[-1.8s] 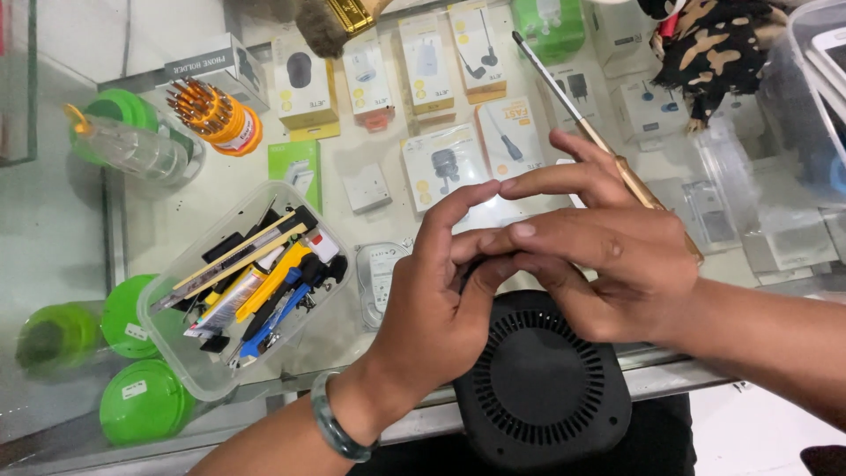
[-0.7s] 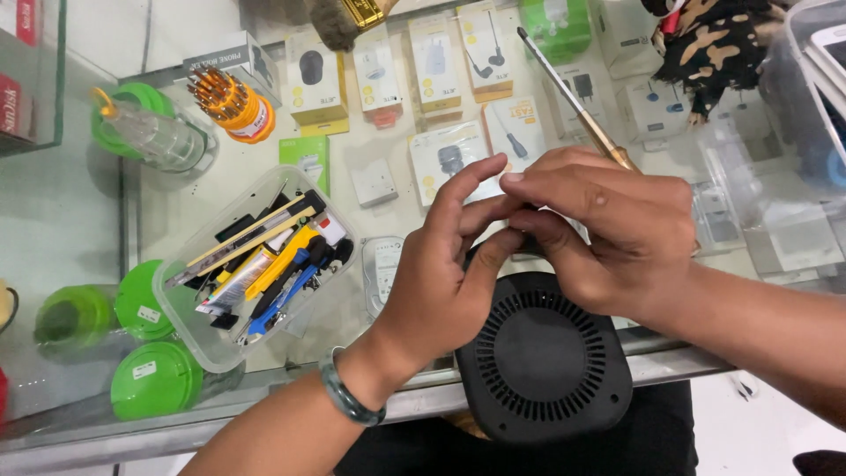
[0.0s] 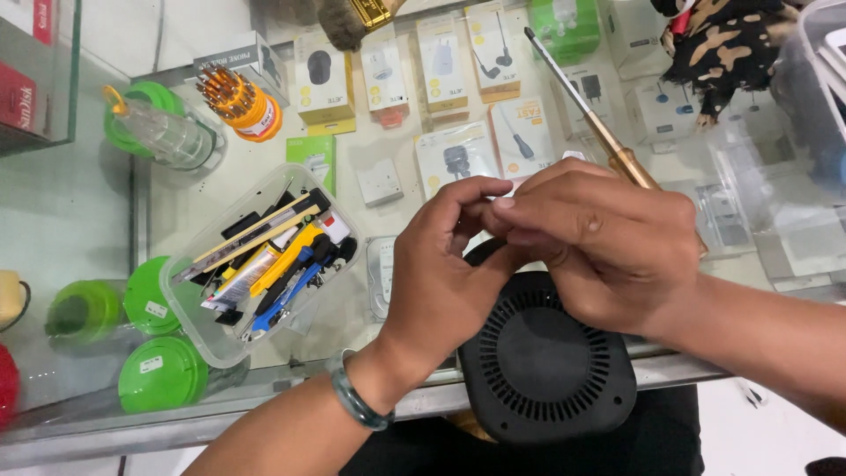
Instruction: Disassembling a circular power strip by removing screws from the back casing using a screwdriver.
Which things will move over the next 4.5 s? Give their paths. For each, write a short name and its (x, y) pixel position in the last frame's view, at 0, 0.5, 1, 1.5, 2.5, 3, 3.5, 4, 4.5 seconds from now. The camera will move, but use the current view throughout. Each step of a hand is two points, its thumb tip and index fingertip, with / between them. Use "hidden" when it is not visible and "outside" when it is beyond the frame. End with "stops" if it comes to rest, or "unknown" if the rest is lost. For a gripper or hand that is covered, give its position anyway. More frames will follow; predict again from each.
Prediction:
black and blue round power strip reel: (545, 352) (538, 352) (536, 351) (545, 349) (545, 297) (536, 286) (534, 294) (539, 301) (543, 302)
small black screwdriver with pink cap: hidden (525, 222) hidden hidden (677, 222) (623, 253) (591, 281) (624, 282) (621, 301)
left hand: (529, 241)/(507, 186) (521, 232)/(501, 172) (520, 242)/(519, 160) (537, 279)/(501, 169) (510, 251)/(474, 218) (504, 242)/(475, 209) (503, 248)/(473, 207) (502, 253)/(478, 217) (506, 253)/(480, 223)
right hand: (524, 215)/(503, 206) (512, 240)/(522, 192) (543, 213)/(513, 192) (532, 229)/(501, 211) (734, 287)/(792, 247) (793, 305)/(693, 282) (633, 375)/(639, 318) (658, 331)/(769, 326) (612, 355)/(709, 359)

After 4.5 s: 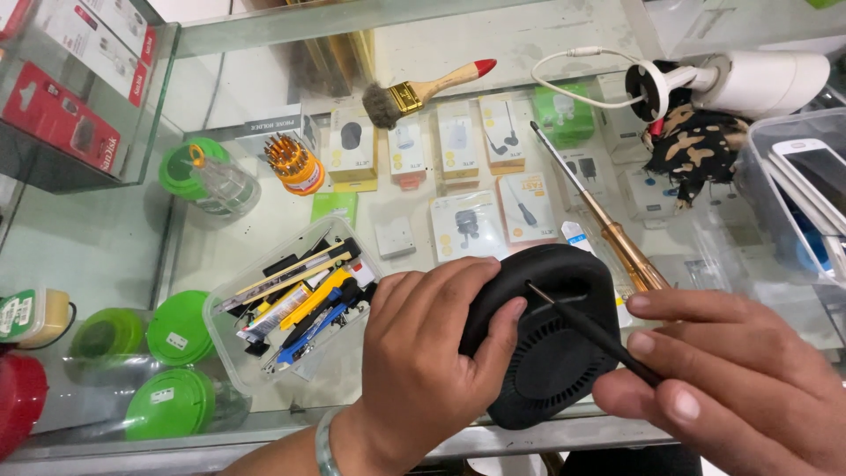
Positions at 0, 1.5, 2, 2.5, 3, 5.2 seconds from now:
black and blue round power strip reel: (545, 340) (567, 349) (569, 353) (574, 347) (535, 276) (475, 198)
small black screwdriver with pink cap: (608, 344) (598, 315) (578, 301) (702, 321) (670, 188) hidden
left hand: (516, 298)/(495, 273) (524, 308)/(507, 272) (524, 303)/(507, 271) (529, 306)/(513, 275) (437, 228)/(434, 200) (384, 213)/(397, 190)
right hand: (604, 395)/(673, 386) (600, 339)/(659, 334) (604, 319)/(633, 314) (741, 332)/(732, 312) (643, 183)/(617, 167) unknown

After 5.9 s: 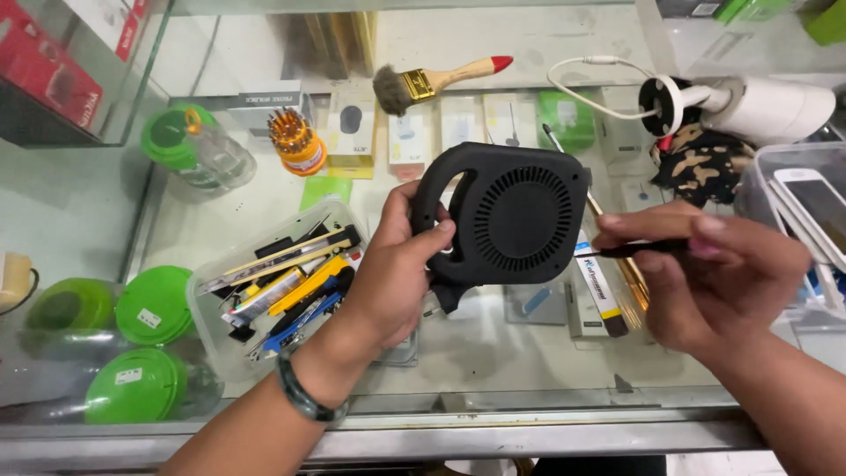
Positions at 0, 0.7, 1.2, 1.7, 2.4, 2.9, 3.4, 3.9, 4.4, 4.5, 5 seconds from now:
black and blue round power strip reel: (512, 216) (497, 223) (493, 223) (487, 221) (498, 236) (515, 271) (517, 274) (517, 206) (531, 222) (545, 215) (524, 240)
small black screwdriver with pink cap: (648, 247) hidden hidden (613, 255) (677, 229) (742, 207) (727, 240) (671, 214) (642, 222) (655, 209) (669, 220)
left hand: (446, 226)/(439, 198) (432, 248)/(424, 205) (427, 247)/(419, 210) (423, 248)/(416, 215) (430, 258)/(431, 211) (434, 266)/(448, 219) (439, 260)/(458, 223) (462, 242)/(451, 200) (535, 317)/(563, 296) (555, 331)/(564, 297) (487, 236)/(463, 205)
right hand: (652, 255)/(704, 226) (603, 264)/(630, 244) (594, 265)/(611, 244) (576, 267)/(613, 239) (663, 231)/(716, 198) (787, 208)/(839, 177) (746, 237)/(801, 212) (636, 204)/(635, 171) (585, 226)/(584, 180) (598, 221)/(589, 170) (610, 216)/(583, 178)

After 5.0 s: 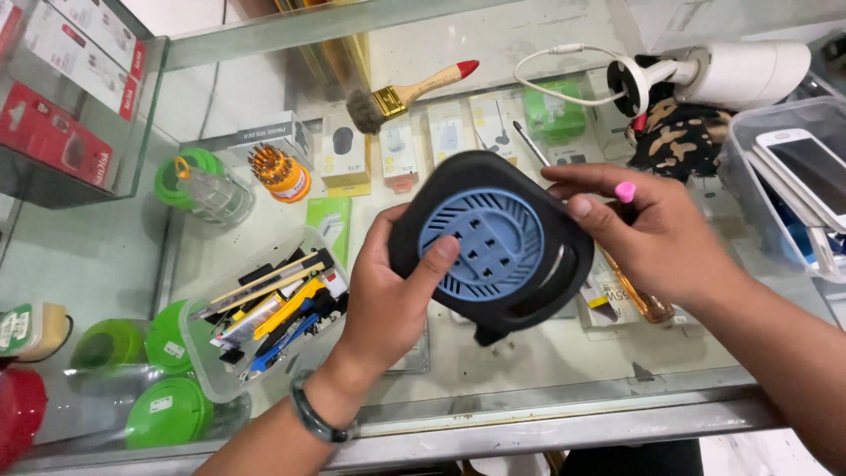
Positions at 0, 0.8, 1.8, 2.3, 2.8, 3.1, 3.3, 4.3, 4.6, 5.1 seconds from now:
black and blue round power strip reel: (489, 243) (448, 204) (442, 197) (437, 195) (440, 196) (440, 199) (430, 193) (436, 199) (492, 264) (482, 261)
small black screwdriver with pink cap: (627, 209) (595, 232) (661, 165) (691, 145) (712, 128) (609, 178) (620, 135) (610, 191) stops
clear-handled tester screwdriver: hidden hidden hidden hidden hidden hidden hidden (825, 317) outside (607, 255)
left hand: (447, 244)/(430, 216) (422, 238)/(399, 193) (347, 224)/(376, 186) (342, 216)/(360, 189) (351, 217)/(370, 181) (355, 215)/(379, 181) (354, 212)/(369, 181) (423, 247)/(391, 202) (490, 322)/(511, 296) (507, 347)/(502, 302)
right hand: (566, 212)/(544, 177) (541, 264)/(531, 234) (599, 174)/(594, 181) (624, 155)/(621, 155) (634, 138)/(633, 130) (564, 199)/(568, 201) (610, 148)/(603, 130) (842, 340)/(837, 297) outside (624, 267)/(628, 202)

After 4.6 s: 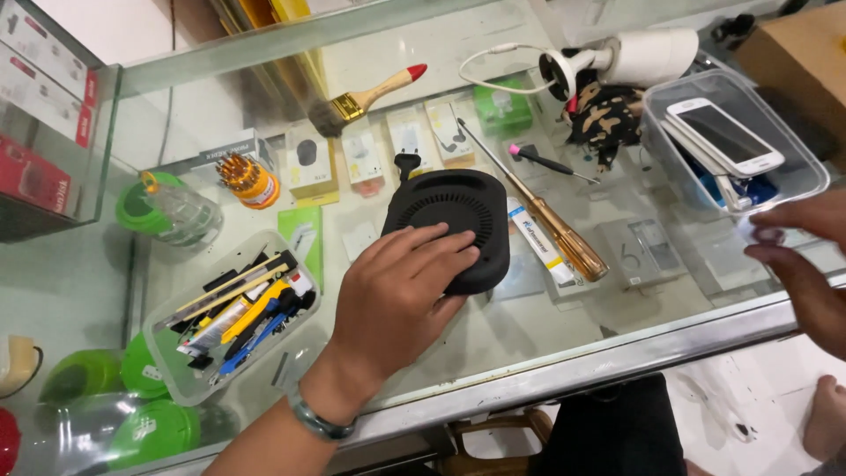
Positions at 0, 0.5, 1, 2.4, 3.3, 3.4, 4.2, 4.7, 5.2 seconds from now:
black and blue round power strip reel: (449, 231) (442, 232) (440, 230) (497, 311) (495, 303) (493, 302) (515, 332) stops
clear-handled tester screwdriver: (768, 237) (538, 198) (529, 260) (523, 228) (498, 236) (500, 237) (520, 239) (520, 231) (520, 223)
left hand: (455, 286)/(468, 256) (473, 307)/(464, 265) (478, 302)/(457, 243) (480, 293)/(474, 252) (484, 273)/(482, 247) (484, 270)/(480, 247) (517, 266)/(511, 243) (493, 257)/(499, 231) (496, 253)/(506, 247)
right hand: (753, 242)/(753, 219) (553, 206)/(548, 149) (538, 250)/(503, 260) (537, 236)/(515, 198) (512, 253)/(491, 207) (506, 252)/(494, 215) (502, 247)/(526, 240) (516, 250)/(483, 207) (506, 223)/(508, 217)

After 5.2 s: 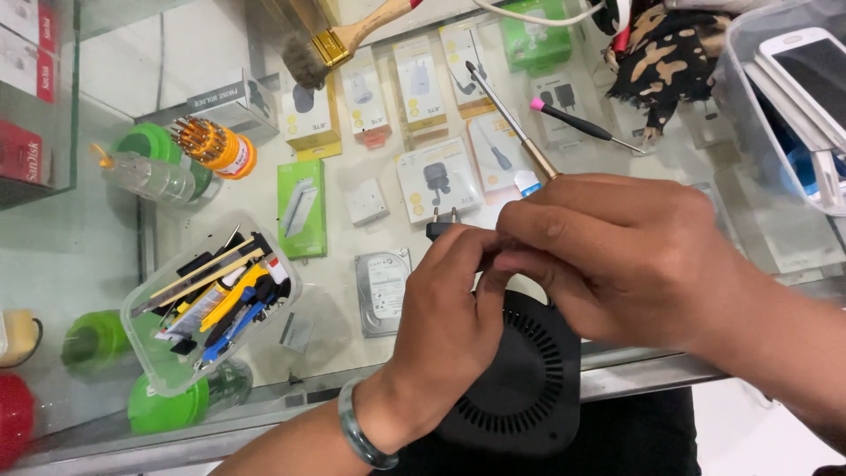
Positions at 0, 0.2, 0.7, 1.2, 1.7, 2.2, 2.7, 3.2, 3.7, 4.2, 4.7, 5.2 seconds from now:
black and blue round power strip reel: (505, 364) (507, 360) (509, 361) (510, 362) (515, 361) (519, 355) (518, 358) (525, 358) stops
clear-handled tester screwdriver: (524, 239) (523, 236) (525, 240) (526, 245) (527, 250) (523, 237) (516, 245) (533, 256) (532, 246) (530, 235) hidden hidden
left hand: (496, 259)/(510, 253) (514, 259)/(508, 231) (508, 254)/(504, 241) (490, 259)/(520, 237) (509, 257)/(513, 250) (536, 262)/(527, 223) (513, 250)/(511, 239) (523, 273)/(524, 235) (517, 260)/(535, 227) (497, 262)/(524, 243) (500, 269)/(522, 257) (527, 264)/(523, 242)
right hand: (502, 243)/(506, 233) (495, 242)/(516, 230) (514, 256)/(476, 230) (513, 259)/(473, 207) (488, 271)/(504, 230) (513, 242)/(523, 225) (508, 263)/(497, 219) (495, 269)/(520, 239) (553, 225)/(521, 235) (512, 260)/(517, 213) (516, 268)/(486, 219) (536, 247)/(512, 252)

